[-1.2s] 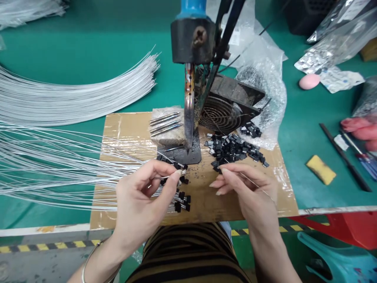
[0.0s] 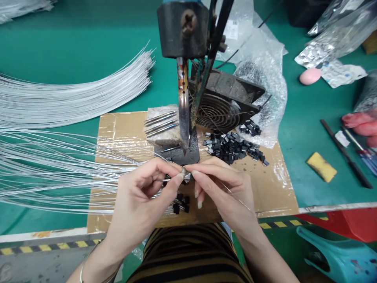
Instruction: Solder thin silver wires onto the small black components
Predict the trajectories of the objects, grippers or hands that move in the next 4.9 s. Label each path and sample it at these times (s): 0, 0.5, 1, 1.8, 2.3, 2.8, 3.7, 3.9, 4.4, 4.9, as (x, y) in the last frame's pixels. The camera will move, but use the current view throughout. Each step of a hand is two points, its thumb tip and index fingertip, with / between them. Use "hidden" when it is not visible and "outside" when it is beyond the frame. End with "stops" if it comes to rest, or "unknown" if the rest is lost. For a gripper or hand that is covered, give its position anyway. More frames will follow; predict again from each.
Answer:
small bunch of thin silver wires: (167, 180) (167, 181) (165, 173) (163, 163) stops
small black connector: (188, 177) (188, 178) (189, 168) (187, 156) stops
length of solder wire: (234, 196) (234, 192) (218, 178) (224, 190) (227, 189) (227, 189) (221, 192) stops
left hand: (181, 176)/(181, 182) (182, 177)/(183, 185) (180, 170)/(180, 174) (179, 159)/(179, 163) (178, 155)/(179, 158) (178, 157)/(179, 160) stops
right hand: (194, 174)/(186, 169) (193, 176)/(185, 170) (219, 172)/(210, 148) (198, 167)/(205, 178) (200, 165)/(206, 177) (200, 164)/(206, 175) (197, 168)/(202, 179) stops

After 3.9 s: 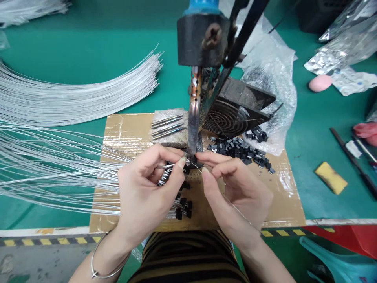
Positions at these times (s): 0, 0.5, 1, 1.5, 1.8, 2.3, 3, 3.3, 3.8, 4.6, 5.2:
length of solder wire: (229, 201) (227, 201) (226, 200) (225, 198) (225, 198) (220, 198) (219, 199) (219, 199) (219, 199) (218, 198) (220, 197)
right hand: (203, 175)/(208, 185) (204, 174)/(207, 184) (203, 174)/(206, 184) (202, 174)/(205, 182) (202, 175)/(205, 182) (201, 176)/(202, 181) (199, 177)/(202, 180) (199, 176)/(200, 179) (198, 176)/(199, 179) (199, 175)/(198, 177) (200, 174)/(200, 179)

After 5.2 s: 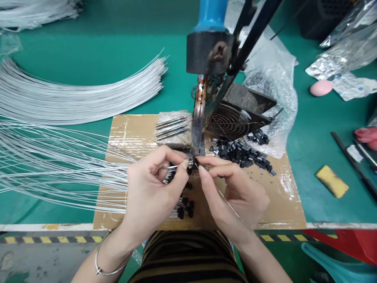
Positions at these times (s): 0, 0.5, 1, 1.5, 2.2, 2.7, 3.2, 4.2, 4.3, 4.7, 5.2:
small black connector: (195, 163) (195, 161) (195, 161) (189, 171) hidden hidden hidden hidden hidden hidden hidden
length of solder wire: (222, 196) (223, 193) (223, 193) (231, 196) hidden hidden hidden hidden hidden (223, 215) (219, 208)
small bunch of thin silver wires: hidden hidden hidden hidden hidden hidden (135, 110) (131, 164) (149, 182) (171, 197) (177, 191)
left hand: (187, 164)/(188, 169) (188, 160)/(189, 166) (188, 160)/(189, 167) (181, 166)/(182, 171) (137, 143)/(137, 141) (133, 108)/(135, 110) (140, 112)/(138, 112) (140, 164)/(131, 170) (151, 183)/(143, 191) (168, 193)/(161, 202) (186, 197)/(191, 189)
right hand: (202, 173)/(203, 178) (202, 172)/(203, 176) (202, 172)/(203, 178) (230, 166)/(231, 170) (325, 172)/(275, 162) (313, 170)/(271, 166) (300, 169)/(263, 168) (283, 184)/(256, 190) (254, 191)/(235, 204) (198, 201)/(200, 215) (202, 197)/(201, 211)

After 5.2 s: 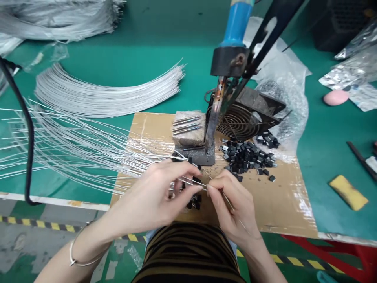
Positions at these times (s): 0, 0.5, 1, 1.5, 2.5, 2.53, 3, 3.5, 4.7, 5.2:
length of solder wire: (226, 198) (244, 176) (230, 186) (233, 188) (236, 187) (236, 187) (235, 188) (231, 180) (236, 186) (236, 184)
left hand: (195, 185)/(200, 179) (197, 173)/(196, 181) stops
right hand: (210, 188)/(209, 199) (251, 169)/(227, 177) (207, 175)/(203, 172) (208, 176)/(203, 176) (209, 174)/(204, 176) (209, 174)/(205, 176) (209, 173)/(205, 175) (222, 169)/(206, 168) (210, 173)/(206, 175) (211, 173)/(207, 176)

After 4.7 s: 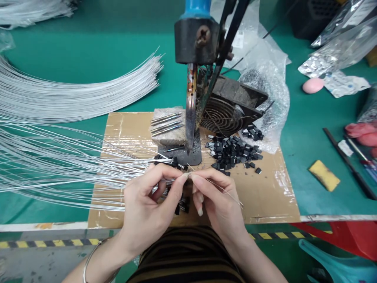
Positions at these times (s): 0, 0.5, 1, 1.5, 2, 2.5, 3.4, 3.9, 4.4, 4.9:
length of solder wire: (222, 189) (222, 187) (222, 189) (222, 190) (264, 193) (297, 198) (265, 189) (230, 186) (228, 189) (221, 177)
small black connector: hidden hidden hidden hidden hidden (253, 166) (223, 168) (196, 175) (195, 175) (196, 171)
left hand: (179, 178)/(182, 184) (182, 179)/(183, 185) (182, 177)/(184, 183) (183, 177)/(185, 183) (180, 174)/(181, 177) (178, 173)/(182, 174) (178, 174)/(179, 176) (188, 178)/(189, 183) (189, 177)/(191, 183) (187, 174)/(188, 177)
right hand: (195, 177)/(191, 180) (196, 178)/(192, 181) (197, 177)/(193, 179) (197, 177)/(193, 178) (239, 171)/(235, 165) (257, 170)/(261, 172) (226, 167)/(230, 163) (196, 167)/(199, 171) (195, 169)/(197, 172) (226, 173)/(211, 157)

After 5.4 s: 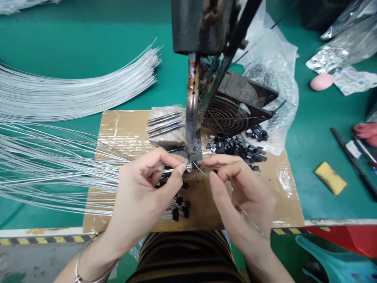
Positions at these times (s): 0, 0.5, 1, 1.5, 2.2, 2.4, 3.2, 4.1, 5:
length of solder wire: (236, 204) (233, 195) (234, 195) (235, 196) (234, 195) (235, 195) (234, 195) (230, 197) (225, 199)
small bunch of thin silver wires: (168, 171) (165, 164) stops
small black connector: (195, 165) (191, 160) stops
left hand: (184, 168)/(184, 172) (180, 163)/(181, 165) (181, 161)/(182, 163) (182, 160)/(185, 162) (182, 162)/(182, 165) (182, 162)/(182, 163) (183, 161)/(183, 164) (183, 161)/(182, 165) (182, 162)/(184, 167)
right hand: (211, 178)/(215, 189) (204, 172)/(212, 185) (204, 170)/(211, 184) (203, 172)/(211, 186) (204, 169)/(211, 183) (203, 169)/(211, 183) (204, 169)/(211, 183) (202, 172)/(209, 185) (202, 174)/(204, 186)

